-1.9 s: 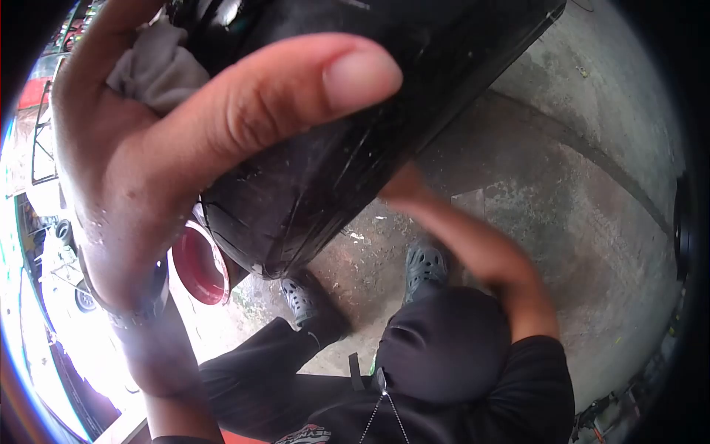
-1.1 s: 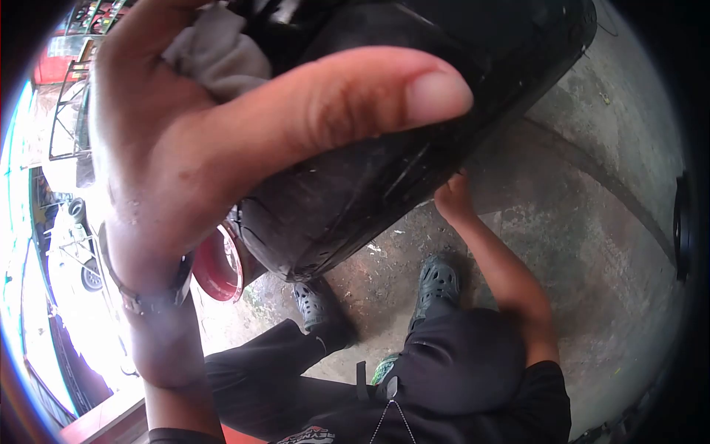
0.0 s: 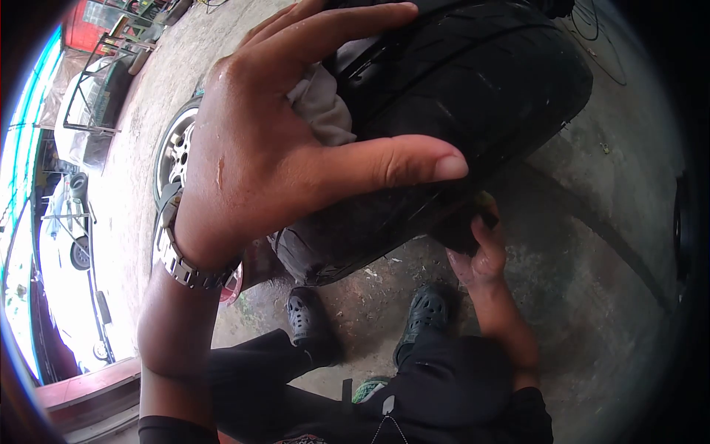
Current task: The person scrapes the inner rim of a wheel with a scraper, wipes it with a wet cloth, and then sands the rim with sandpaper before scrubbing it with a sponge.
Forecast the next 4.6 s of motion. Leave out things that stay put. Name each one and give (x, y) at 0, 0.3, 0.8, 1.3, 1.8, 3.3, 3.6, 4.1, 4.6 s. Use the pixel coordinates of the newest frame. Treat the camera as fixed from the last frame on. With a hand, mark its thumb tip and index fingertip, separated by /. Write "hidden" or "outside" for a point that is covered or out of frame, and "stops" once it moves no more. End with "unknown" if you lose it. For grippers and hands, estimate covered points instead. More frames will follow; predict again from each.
black tire on silver rim: hidden hidden hidden (459, 164) (448, 150) (460, 179) (462, 187) (435, 183) (399, 173)
crumpled white cloth: hidden hidden hidden (311, 129) (288, 119) (304, 149) (311, 158) (254, 227) (222, 259)
dark sandpaper piece: (459, 229) (459, 249) (418, 260) hidden hidden hidden hidden hidden hidden
right hand: (477, 222)/(471, 188) (484, 256)/(485, 220) (433, 249)/(432, 238) (423, 194)/(418, 186) (429, 187)/(418, 180) (388, 206)/(382, 191) (395, 203)/(388, 189) (372, 224)/(367, 212) (399, 216)/(386, 198)

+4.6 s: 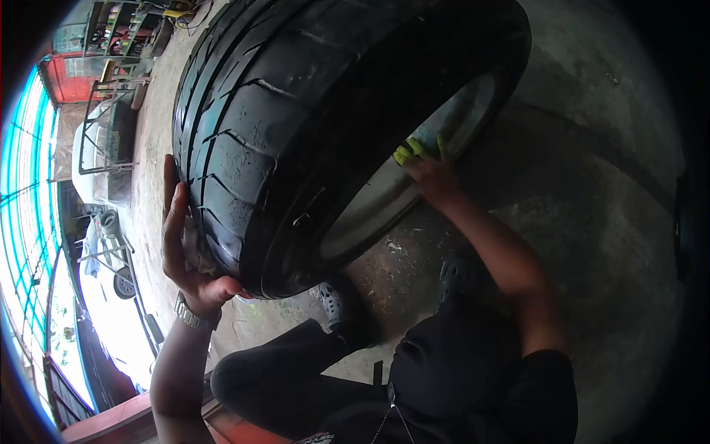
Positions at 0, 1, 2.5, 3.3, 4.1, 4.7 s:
black tire on silver rim: (349, 133) (358, 111) (345, 133) (346, 144) (323, 132) (307, 131)
crumpled white cloth: (196, 246) (196, 200) (192, 218) (196, 221) (193, 217) (190, 218)
left hand: (241, 292)/(175, 181) (277, 234)/(194, 95) (246, 232)/(187, 124) (242, 237)/(185, 130) (251, 230)/(185, 123) (243, 233)/(185, 120)
right hand: (406, 183)/(389, 167) (407, 207)/(385, 184) (393, 205)/(380, 185) (413, 192)/(397, 174) (401, 201)/(385, 184) (407, 188)/(395, 174)

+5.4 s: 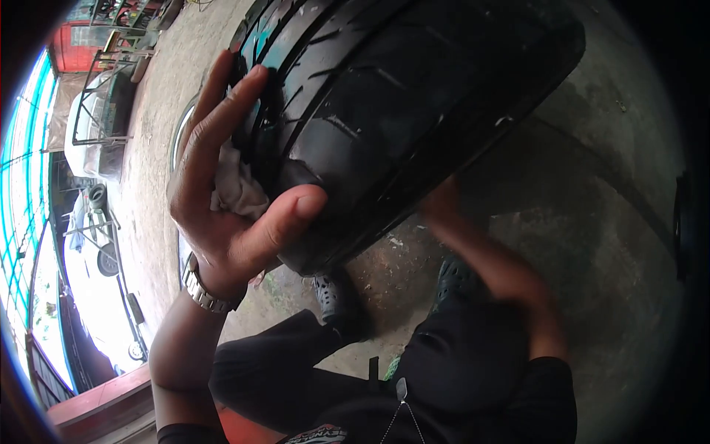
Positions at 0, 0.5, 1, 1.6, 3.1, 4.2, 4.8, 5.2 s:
black tire on silver rim: (399, 111) (395, 112) (404, 104) (404, 126) (431, 116) (407, 123) (323, 122) (372, 105)
crumpled white cloth: (236, 185) (237, 181) (240, 169) (242, 178) (231, 144) (185, 141) (179, 139) (240, 235)
left hand: (322, 204)/(243, 69) (324, 205)/(245, 65) (320, 193)/(244, 58) (322, 191)/(249, 58) (290, 137)/(251, 43) (208, 115)/(155, 96) (183, 139)/(180, 115) (245, 236)/(243, 226)
right hand: (422, 183)/(414, 163) (432, 175)/(424, 156) (423, 177)/(413, 157) (433, 188)/(418, 164) (390, 193)/(382, 175) (407, 188)/(402, 172) unknown

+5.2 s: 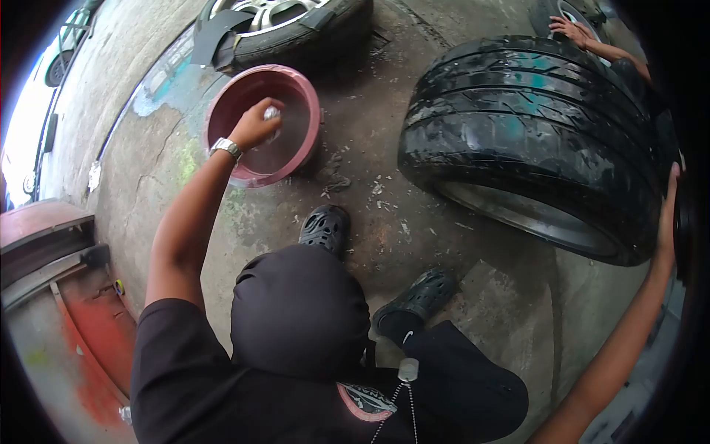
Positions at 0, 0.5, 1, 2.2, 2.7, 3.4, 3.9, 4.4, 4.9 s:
black tire on silver rim: (530, 150) (537, 156) (541, 170) (558, 191) (555, 188) (514, 173) (522, 137) (517, 134) (552, 164)
crumpled white cloth: (272, 115) (292, 121) hidden (394, 76) hidden hidden hidden (203, 171) (520, 5)
dark sandpaper piece: hidden hidden hidden hidden hidden (639, 146) (652, 154) (669, 162) (668, 169)
left hand: (280, 122)/(281, 109) (312, 123)/(300, 107) (511, 225)/(517, 220) (395, 109)/(388, 97) (285, 274)/(278, 273) (300, 266)/(293, 267) (290, 261)/(283, 261) (250, 180)/(254, 148) (563, 33)/(538, 5)

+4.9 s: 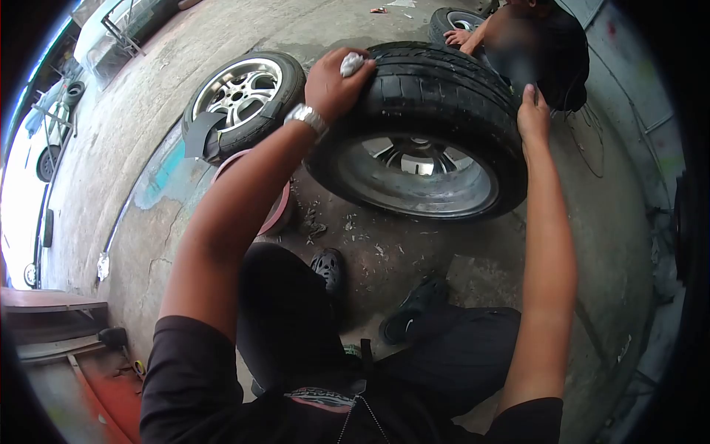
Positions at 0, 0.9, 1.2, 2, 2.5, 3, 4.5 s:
black tire on silver rim: (419, 133) (451, 154) (429, 140) (423, 142) (420, 152) (426, 168) (421, 166)
crumpled white cloth: (352, 64) (443, 138) (407, 96) (390, 55) (401, 89) (400, 96) (372, 90)
dark sandpaper piece: (524, 75) (549, 121) (529, 97) (535, 110) (544, 136) (550, 182) (534, 191)
left hand: (374, 64)/(364, 56) (457, 144)/(448, 113) (423, 105)/(410, 79) (402, 66)/(389, 48) (416, 101)/(405, 75) (418, 109)/(406, 79) (392, 99)/(377, 73)
right hand: (529, 84)/(528, 83) (554, 125)/(552, 126) (535, 99)/(535, 100) (541, 116)/(538, 115) (549, 143)/(548, 143) (557, 184)/(553, 185) (543, 190)/(538, 193)

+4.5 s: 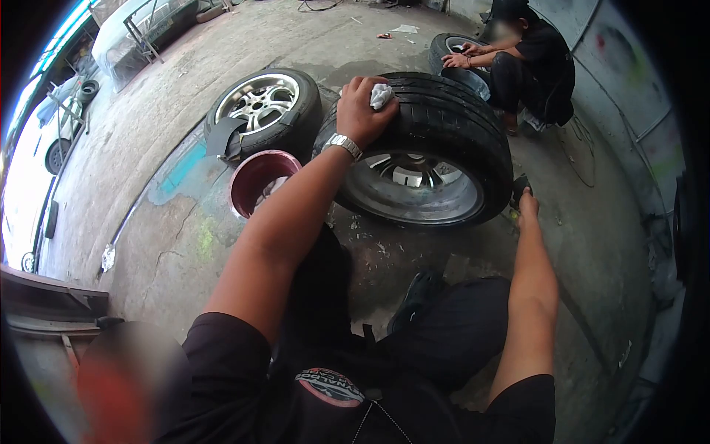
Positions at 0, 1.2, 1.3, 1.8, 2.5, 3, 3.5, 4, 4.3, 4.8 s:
black tire on silver rim: (416, 152) (445, 164) (446, 164) (442, 159) (415, 158) (412, 160) (423, 156) stops
crumpled white cloth: (380, 95) (377, 95) (377, 95) (378, 95) (376, 94) (389, 95) (375, 79) (375, 100) (371, 100) (367, 100)
dark sandpaper piece: (519, 189) (527, 184) (526, 184) (524, 187) (523, 190) (522, 188) (545, 142) (513, 123) (512, 120) (509, 118)
left hand: (394, 102)/(384, 84) (394, 101)/(385, 84) (394, 100)/(384, 83) (394, 101)/(384, 84) (392, 102)/(380, 84) (402, 103)/(387, 84) (390, 84)/(385, 84) (390, 111)/(381, 95) stops
right hand: (526, 187)/(523, 191) (532, 184)/(530, 188) (532, 184)/(530, 188) (532, 184)/(530, 187) (530, 187)/(528, 190) (527, 185)/(524, 187) (549, 147)/(551, 149) (516, 128)/(517, 126) stops

